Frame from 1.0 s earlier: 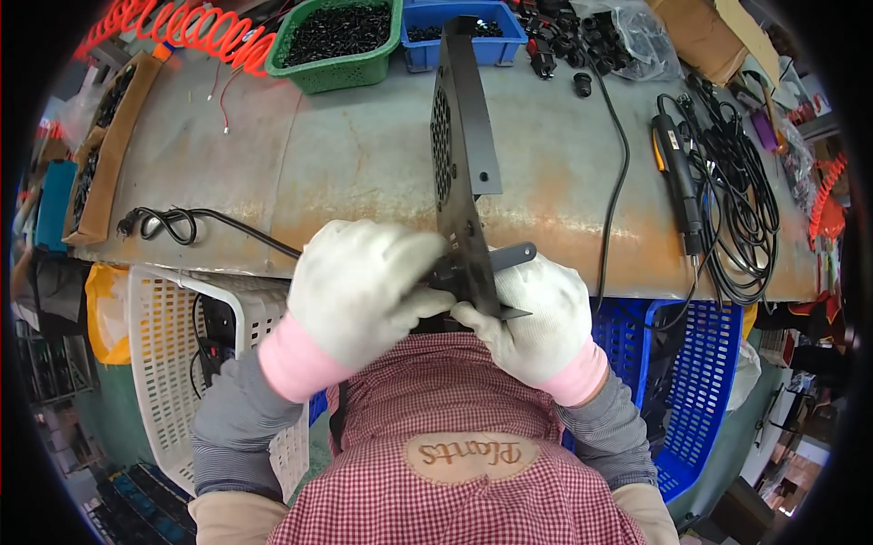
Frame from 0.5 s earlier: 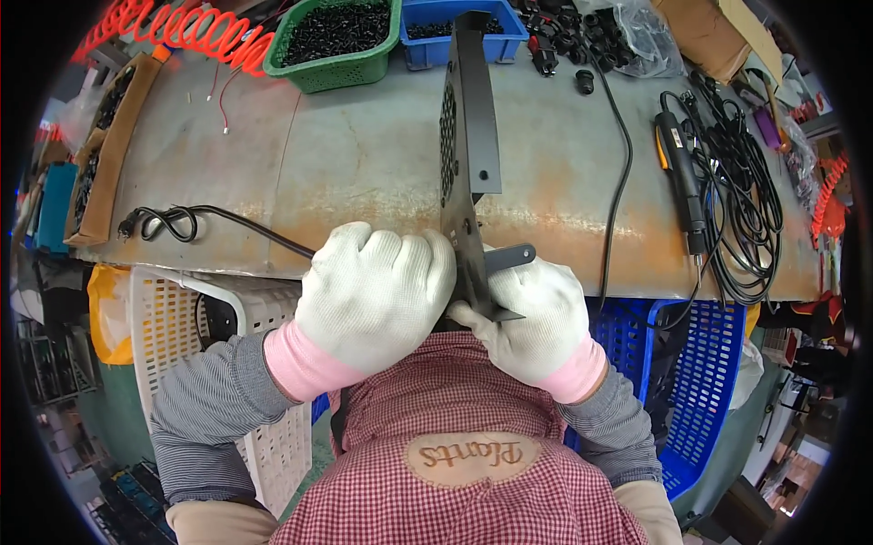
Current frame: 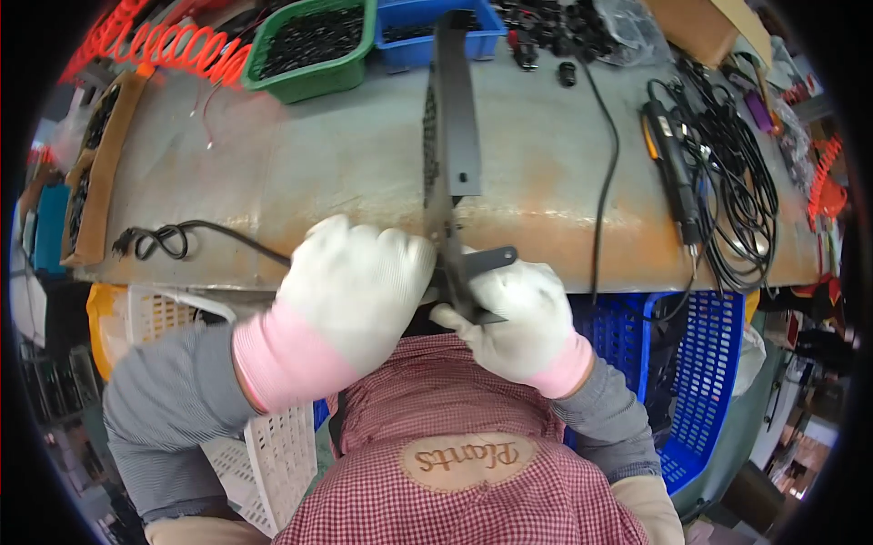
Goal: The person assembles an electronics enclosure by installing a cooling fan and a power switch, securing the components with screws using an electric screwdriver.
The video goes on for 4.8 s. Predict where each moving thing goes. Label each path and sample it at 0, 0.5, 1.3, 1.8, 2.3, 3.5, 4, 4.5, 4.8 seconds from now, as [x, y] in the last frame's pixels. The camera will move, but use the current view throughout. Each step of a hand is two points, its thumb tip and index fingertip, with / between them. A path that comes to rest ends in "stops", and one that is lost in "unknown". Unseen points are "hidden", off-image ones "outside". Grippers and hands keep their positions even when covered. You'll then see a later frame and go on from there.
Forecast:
black metal enclosure panel with fan vent: [452, 166] [390, 153] [380, 143] [385, 146] [388, 149] [371, 151] [424, 155] [428, 149] [434, 159]
black power cord with plug: [229, 233] hidden hidden hidden hidden hidden [241, 265] [224, 255] [230, 261]
left hand: [408, 280]/[396, 269] [400, 291]/[405, 266] [358, 241]/[373, 231] [347, 230]/[362, 209] [356, 238]/[370, 210] [422, 257]/[444, 212] [391, 273]/[387, 253] [400, 267]/[396, 243] [389, 279]/[389, 260]
right hand: [453, 321]/[447, 262] [403, 309]/[429, 272] [390, 283]/[415, 262] [380, 290]/[408, 276] [374, 292]/[401, 277] [361, 307]/[390, 283] [411, 268]/[446, 272] [408, 266]/[431, 248] [446, 305]/[478, 273]

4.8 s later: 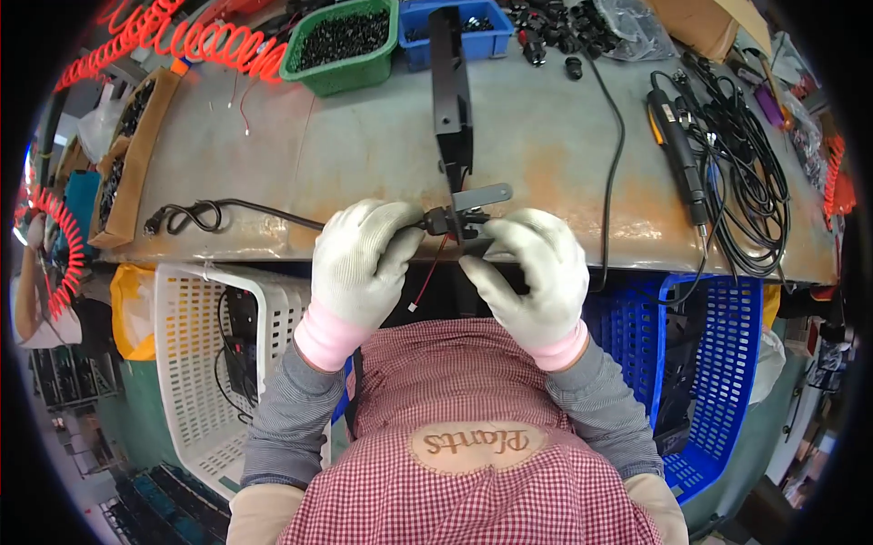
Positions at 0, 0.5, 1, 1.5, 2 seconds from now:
black metal enclosure panel with fan vent: [454, 125] [468, 154] [478, 143] [375, 229] [202, 316]
black power cord with plug: [266, 210] [266, 207] [261, 207] [285, 287] [188, 369]
left hand: [412, 236]/[413, 216] [418, 248]/[419, 235] [435, 246]/[436, 213] [305, 275]/[257, 187] [159, 344]/[132, 312]
right hand: [464, 257]/[493, 224] [464, 270]/[478, 255] [472, 250]/[482, 232] [507, 293]/[488, 195] [286, 305]/[276, 268]

